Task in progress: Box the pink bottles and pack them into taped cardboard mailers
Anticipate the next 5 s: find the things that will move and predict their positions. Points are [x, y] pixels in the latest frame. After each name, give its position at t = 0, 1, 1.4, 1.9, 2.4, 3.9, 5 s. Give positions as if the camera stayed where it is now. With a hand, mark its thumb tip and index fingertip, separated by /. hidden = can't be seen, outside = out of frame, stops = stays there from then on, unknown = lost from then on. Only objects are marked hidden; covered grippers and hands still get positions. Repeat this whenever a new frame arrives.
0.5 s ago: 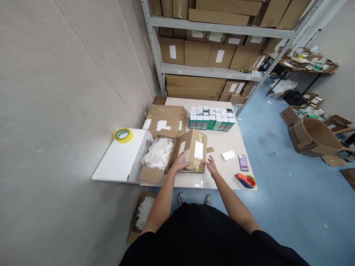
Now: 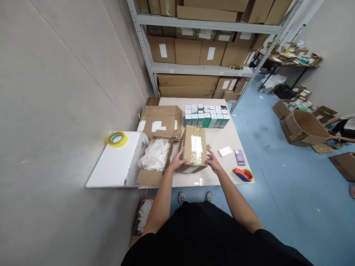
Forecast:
taped cardboard mailer with white label: [194, 149] [197, 153] [188, 150] [169, 176] [144, 255] outside outside
left hand: [188, 160]/[184, 147] [215, 165]/[203, 155] [217, 178]/[199, 166] [211, 257]/[183, 240] outside unknown
right hand: [205, 162]/[207, 149] [228, 161]/[223, 150] [230, 168]/[223, 152] [225, 226]/[209, 203] outside unknown

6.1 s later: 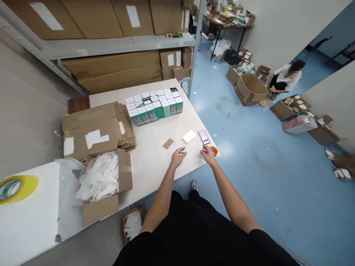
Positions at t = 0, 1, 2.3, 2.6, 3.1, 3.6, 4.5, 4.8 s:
orange and blue tape dispenser: [212, 151] hidden [176, 152] [134, 164] [58, 212] [42, 219] [30, 220] [30, 220]
left hand: [187, 152]/[185, 149] [203, 147]/[202, 143] [147, 172]/[132, 162] [80, 211]/[55, 209] outside outside [103, 160]/[101, 152] [135, 137]/[135, 129]

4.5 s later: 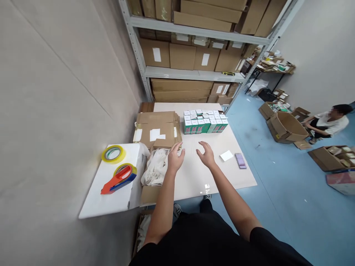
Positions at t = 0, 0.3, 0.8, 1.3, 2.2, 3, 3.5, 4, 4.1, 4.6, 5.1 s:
small green and white bottle box: [223, 125] [223, 125] [223, 125] [223, 122] [227, 126] [202, 158] stops
left hand: [183, 149]/[183, 143] [204, 139]/[205, 133] [224, 126]/[223, 123] [224, 125]/[222, 120] [227, 127]/[228, 122] [201, 159]/[201, 154] [201, 160]/[201, 154] [201, 160]/[203, 155] [201, 160]/[203, 155] [202, 161]/[202, 158] [202, 161]/[203, 155]
right hand: [198, 150]/[198, 142] [217, 141]/[217, 135] [231, 127]/[232, 123] [227, 126]/[228, 122] [230, 129]/[229, 125] [206, 159]/[203, 153] [206, 160]/[206, 161] [205, 156]/[205, 156] [206, 157]/[205, 157] [207, 163]/[201, 156] [208, 165]/[202, 155]

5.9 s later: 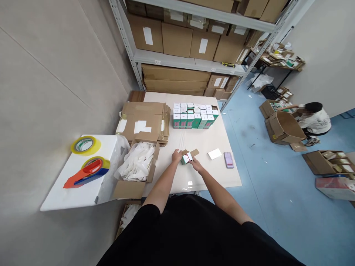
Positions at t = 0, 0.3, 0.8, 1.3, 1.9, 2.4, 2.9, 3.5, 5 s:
pink bottle: hidden hidden [187, 157] [187, 157] [187, 155] [186, 155] [194, 145] [202, 133] [213, 131]
left hand: [182, 150]/[179, 148] [184, 152]/[184, 149] [185, 156]/[184, 150] [183, 155]/[183, 149] [187, 162]/[187, 150] [186, 162]/[186, 151] [189, 160]/[186, 151] [187, 136]/[186, 128] [215, 128]/[196, 108]
right hand: [189, 161]/[189, 154] [188, 160]/[190, 156] [191, 154]/[189, 154] [193, 154]/[191, 154] [188, 156]/[189, 152] [187, 159]/[188, 154] [196, 147]/[196, 138] [217, 130]/[217, 123] [214, 145]/[214, 130]

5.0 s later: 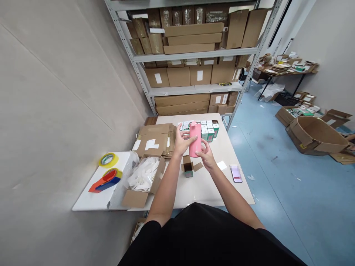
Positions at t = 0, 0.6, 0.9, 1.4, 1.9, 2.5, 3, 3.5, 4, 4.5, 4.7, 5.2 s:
pink bottle: [195, 140] [193, 142] [194, 143] [190, 145] [190, 146] [192, 146] [192, 146] [192, 147] [191, 148] [191, 151] [190, 154] [185, 159]
left hand: [195, 137]/[181, 123] [197, 141]/[177, 124] [195, 140]/[177, 125] [192, 140]/[176, 126] [192, 139]/[176, 126] [194, 141]/[179, 127] [196, 142]/[176, 126] [195, 141]/[176, 128] [193, 141]/[179, 129] [190, 141]/[183, 131] [190, 143]/[185, 137] [187, 155]/[181, 145]
right hand: [196, 152]/[200, 140] [192, 156]/[202, 139] [193, 156]/[202, 139] [190, 159]/[202, 140] [189, 159]/[202, 139] [190, 159]/[201, 140] [191, 159]/[203, 140] [191, 158]/[203, 140] [192, 159]/[202, 142] [191, 162]/[201, 143] [190, 165]/[200, 147] [192, 169]/[196, 158]

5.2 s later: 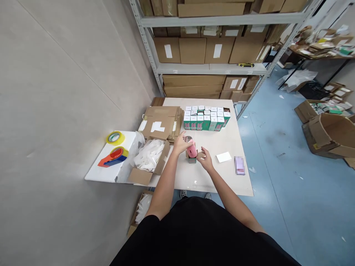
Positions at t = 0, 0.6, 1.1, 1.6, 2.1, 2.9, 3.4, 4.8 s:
small green and white bottle box: [192, 157] [192, 155] [193, 156] [192, 157] [192, 156] [191, 157] [192, 157] [184, 146]
pink bottle: [190, 147] [192, 151] [193, 156] hidden hidden hidden hidden hidden
left hand: [193, 144]/[188, 132] [193, 154]/[193, 143] [191, 153]/[188, 147] [191, 157]/[189, 150] [189, 156]/[188, 149] [190, 158]/[191, 154] [190, 159]/[192, 156] [185, 152]/[183, 143]
right hand: [197, 158]/[201, 147] [198, 157]/[196, 160] [199, 157]/[197, 160] [196, 163]/[195, 156] [197, 158]/[200, 152] [195, 157]/[195, 154] [196, 159]/[195, 155] [184, 153]/[187, 145]

